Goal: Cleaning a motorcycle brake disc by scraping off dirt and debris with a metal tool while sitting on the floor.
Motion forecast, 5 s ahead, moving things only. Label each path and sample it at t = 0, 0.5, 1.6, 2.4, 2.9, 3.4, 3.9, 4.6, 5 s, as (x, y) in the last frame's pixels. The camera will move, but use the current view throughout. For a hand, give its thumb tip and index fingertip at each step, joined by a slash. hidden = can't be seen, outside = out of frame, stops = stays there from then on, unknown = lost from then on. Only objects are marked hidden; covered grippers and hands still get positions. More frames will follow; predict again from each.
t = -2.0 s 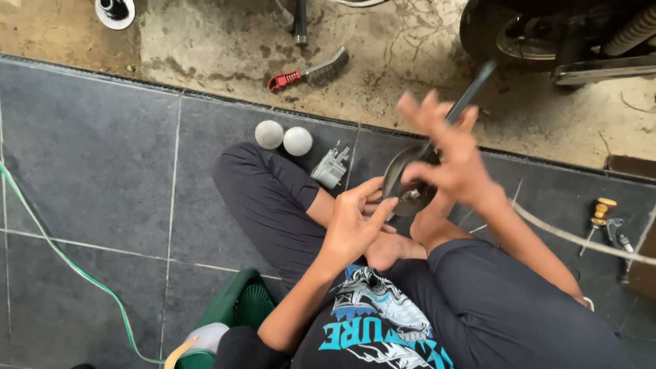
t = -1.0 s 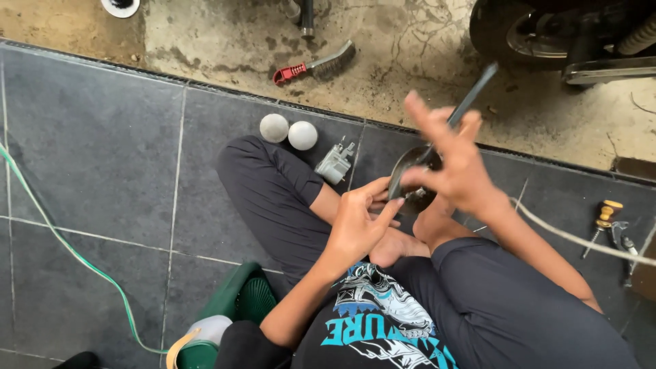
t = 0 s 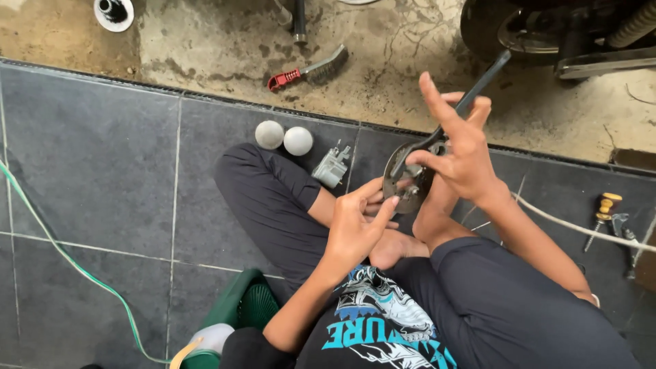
long black-handled brush: (449, 121) (435, 129) (431, 131) (434, 131) (443, 133) (459, 130) (459, 130) (445, 121) (444, 121)
right hand: (398, 166)/(422, 79) (398, 185)/(405, 101) (385, 183)/(403, 104) (391, 178)/(410, 102) (397, 175)/(418, 100) (408, 158)/(442, 95) (405, 168)/(439, 97) (397, 173)/(422, 91) (398, 166)/(426, 84)

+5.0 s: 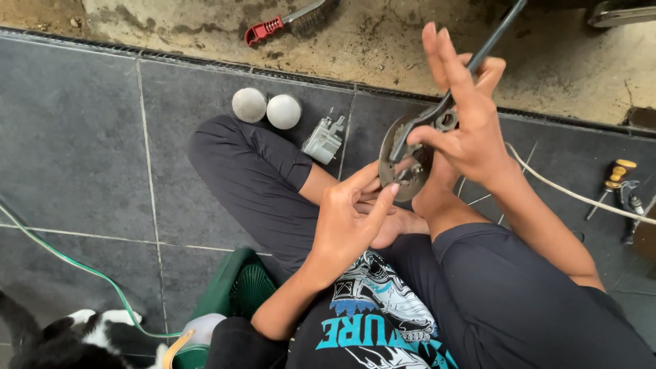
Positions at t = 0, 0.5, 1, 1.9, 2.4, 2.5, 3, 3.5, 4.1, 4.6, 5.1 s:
long black-handled brush: (457, 84) (454, 105) (455, 91) (447, 91) (446, 90) (448, 91) (451, 87) (443, 111) (433, 109) (442, 98) (447, 91)
right hand: (398, 142)/(438, 35) (395, 175)/(425, 67) (396, 149)/(435, 47) (395, 150)/(432, 44) (393, 157)/(426, 47) (392, 154)/(430, 48) (391, 153)/(430, 46) (383, 176)/(413, 77) (379, 173)/(401, 77) (384, 162)/(417, 57) (391, 147)/(424, 47)

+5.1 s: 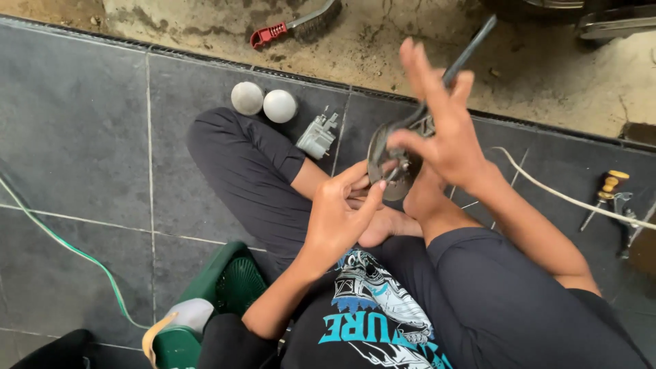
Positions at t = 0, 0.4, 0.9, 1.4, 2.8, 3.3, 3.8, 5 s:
round toothed metal disc: (394, 163) (401, 169) (418, 163) (400, 173) (378, 159) (385, 163) (386, 160) (383, 158)
long black-handled brush: (435, 93) (443, 89) (458, 124) (447, 100) (404, 104) (423, 89) (420, 91) (417, 88)
left hand: (381, 189)/(390, 164) (388, 196)/(394, 167) (404, 197)/(408, 169) (383, 201)/(395, 170) (367, 188)/(372, 168) (372, 193)/(384, 164) (374, 187)/(380, 160) (370, 187)/(376, 156)
right hand: (383, 146)/(413, 51) (384, 139)/(421, 43) (401, 177)/(453, 74) (396, 148)/(451, 49) (360, 171)/(393, 68) (373, 153)/(422, 41) (375, 147)/(422, 39) (373, 152)/(420, 38)

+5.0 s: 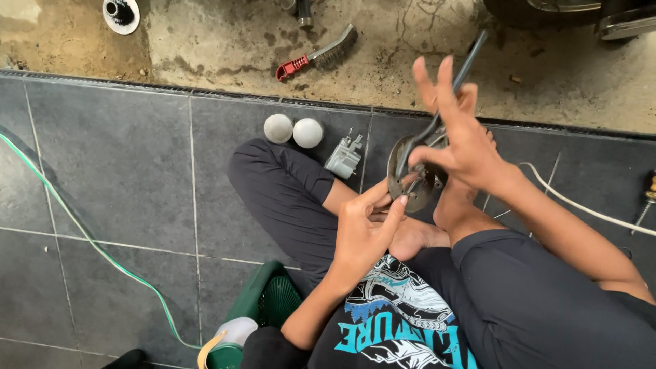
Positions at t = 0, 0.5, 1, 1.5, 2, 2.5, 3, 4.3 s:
long black-handled brush: (444, 108) (442, 121) (435, 117) (440, 108) (433, 124) (440, 118) (453, 97) (458, 112)
left hand: (403, 203)/(407, 174) (405, 204)/(406, 178) (402, 203)/(405, 180) (403, 202)/(410, 173) (401, 202)/(401, 173) (404, 206)/(404, 175) (403, 206)/(412, 175) (395, 181)/(400, 170)
right hand: (404, 169)/(444, 63) (398, 188)/(430, 82) (398, 174)/(425, 77) (399, 157)/(438, 62) (395, 188)/(415, 91) (398, 192)/(427, 86) (404, 161)/(459, 56) (419, 170)/(414, 95)

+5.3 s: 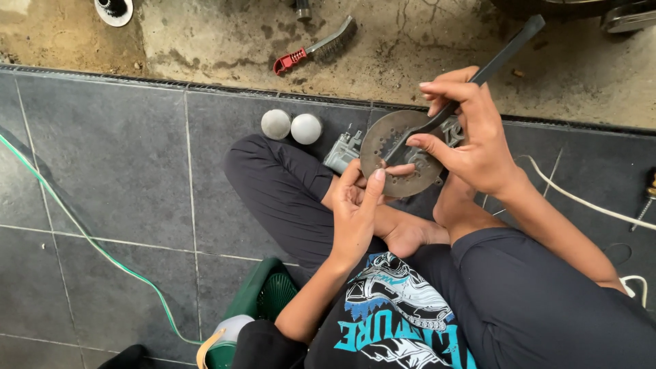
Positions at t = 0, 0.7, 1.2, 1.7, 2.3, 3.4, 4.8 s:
round toothed metal disc: (403, 154) (402, 146) (403, 158) (408, 167) stops
long black-handled brush: (459, 97) (493, 93) (473, 91) (442, 126) (443, 127) (439, 129) (438, 132)
left hand: (381, 176)/(387, 161) (384, 170)/(388, 152) (387, 180)/(389, 166) (395, 190)/(399, 174) (394, 189)/(398, 173) (398, 187)/(401, 174) (395, 180)/(400, 175)
right hand: (412, 139)/(426, 88) (478, 95)/(514, 39) (452, 98)/(474, 47) (422, 144)/(424, 97) (424, 138)/(426, 105) (420, 151)/(418, 116) (417, 146)/(422, 119)

